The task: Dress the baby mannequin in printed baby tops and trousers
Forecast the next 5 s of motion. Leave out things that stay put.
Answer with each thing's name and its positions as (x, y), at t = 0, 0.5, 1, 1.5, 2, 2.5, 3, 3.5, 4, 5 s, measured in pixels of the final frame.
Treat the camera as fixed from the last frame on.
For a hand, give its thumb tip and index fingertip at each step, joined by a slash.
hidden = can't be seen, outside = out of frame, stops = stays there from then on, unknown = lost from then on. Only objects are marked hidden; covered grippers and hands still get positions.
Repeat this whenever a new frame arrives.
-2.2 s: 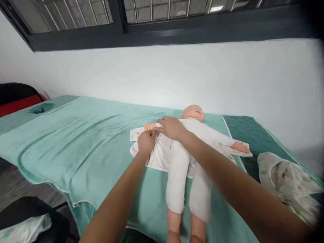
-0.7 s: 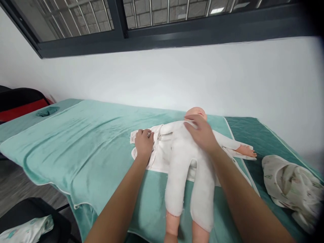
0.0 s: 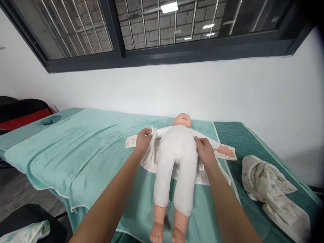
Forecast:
baby mannequin: (178, 146) (175, 148) (176, 152) (176, 152) (175, 151) (172, 148) (170, 145) (167, 144) (167, 144) (169, 153)
printed baby top: (152, 150) (161, 144) (164, 141) (166, 148) (163, 149) (164, 138) (196, 162) hidden hidden (184, 142)
left hand: (151, 136)/(151, 132) (168, 128)/(171, 126) (178, 162)/(185, 151) (157, 170)/(161, 172) (175, 135)/(173, 127) (207, 141)/(209, 138) (199, 139)/(203, 134) (194, 139)/(197, 137) (196, 143)/(196, 140) (187, 129)/(190, 124)
right hand: (196, 137)/(197, 142) (188, 141)/(188, 139) (188, 142)/(187, 139) (189, 141)/(188, 140) (188, 143)/(185, 138) (188, 146)/(183, 141) (202, 145)/(204, 144) unknown

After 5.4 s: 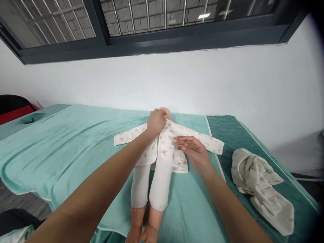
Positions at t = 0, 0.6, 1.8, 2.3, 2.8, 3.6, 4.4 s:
baby mannequin: (158, 148) (158, 148) (158, 148) (159, 152) (160, 140) (154, 141) (154, 141)
printed baby top: (165, 144) (159, 144) (158, 146) (161, 143) (164, 134) (163, 133) (162, 131)
left hand: (162, 118)/(166, 116) (129, 168)/(130, 164) (126, 169)/(126, 169) (145, 134)/(152, 134) (149, 125)/(154, 125) (124, 137)/(119, 132) (143, 148)/(148, 141)
right hand: (181, 146)/(179, 141) (180, 147)/(179, 143) (181, 166)/(180, 161) (180, 136)/(177, 132) (186, 126)/(179, 124) (203, 158)/(207, 150) (173, 154)/(176, 144)

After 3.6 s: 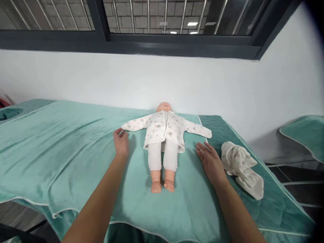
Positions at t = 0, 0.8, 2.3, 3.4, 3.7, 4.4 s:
printed baby top: (165, 130) (165, 128) (139, 131) stops
printed baby trousers: (241, 167) (241, 167) (238, 164) hidden hidden (141, 218)
left hand: (127, 133)/(122, 129) (149, 143)/(153, 137) (147, 148)/(149, 151) unknown
right hand: (201, 149)/(204, 143) (177, 146)/(179, 138) (245, 156)/(247, 166) unknown

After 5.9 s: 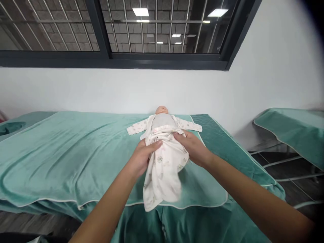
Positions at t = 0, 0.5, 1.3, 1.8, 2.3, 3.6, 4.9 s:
printed baby trousers: (164, 164) (167, 160) (169, 178) (168, 171) (166, 153) (162, 153) (165, 149)
left hand: (165, 145)/(166, 137) (166, 148)/(171, 144) (175, 160)/(176, 161) (174, 157)/(176, 151) (170, 136)/(170, 134) (157, 138)/(158, 137) (163, 146)/(162, 139)
right hand: (173, 135)/(165, 134) (177, 127)/(167, 127) (178, 162)/(176, 156) (182, 152)/(180, 149) (181, 137)/(180, 137) (162, 140)/(161, 138) (163, 136)/(158, 134)

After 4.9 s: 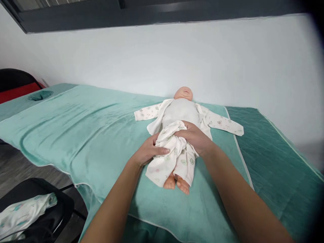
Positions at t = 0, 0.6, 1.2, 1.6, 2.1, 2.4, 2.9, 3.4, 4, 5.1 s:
printed baby top: (204, 121) (204, 121) (204, 121) (204, 121) (204, 121) (204, 121) (204, 121) (204, 121) (206, 123) (212, 129)
printed baby trousers: (172, 154) (172, 161) (182, 182) (178, 183) (176, 173) (174, 169) (175, 154) (176, 154) (175, 154) (175, 157)
left hand: (170, 151)/(172, 137) (171, 144)/(171, 140) (177, 188)/(174, 176) (167, 188)/(165, 188) (165, 166)/(165, 164) (156, 151)/(158, 149) (157, 135)/(161, 129) (157, 133)/(161, 129) (147, 125)/(150, 124) (144, 112)/(144, 112)
right hand: (173, 135)/(167, 128) (173, 148)/(164, 140) (180, 155)/(180, 154) (178, 160)/(184, 158) (178, 155)/(177, 155) (178, 156)/(175, 154) (183, 140)/(182, 141) (183, 145)/(182, 138) (204, 126)/(206, 127) (231, 127)/(228, 131)

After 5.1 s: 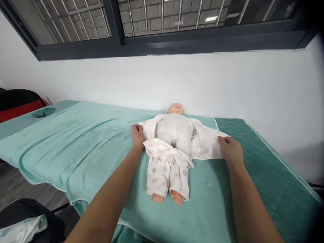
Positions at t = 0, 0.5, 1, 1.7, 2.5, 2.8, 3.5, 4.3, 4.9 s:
printed baby top: (200, 140) (198, 139) (201, 134) stops
printed baby trousers: (169, 167) (169, 167) (169, 167) (169, 167) (162, 168) (163, 170) (165, 167) (169, 159) (170, 162)
left hand: (141, 126)/(141, 126) (135, 128)/(133, 128) (154, 137)/(157, 137) (155, 135)/(154, 140) (153, 142)/(151, 142) (155, 144)/(154, 145) (154, 145)/(152, 146) (155, 137)/(151, 139) (157, 139)/(156, 138)
right hand: (219, 137)/(218, 141) (218, 146)/(219, 143) (195, 141)/(193, 139) (190, 143)/(193, 149) (169, 158)/(169, 156) (172, 157)/(172, 155) (176, 148)/(178, 147) (191, 134)/(193, 131) (188, 143)/(188, 138)

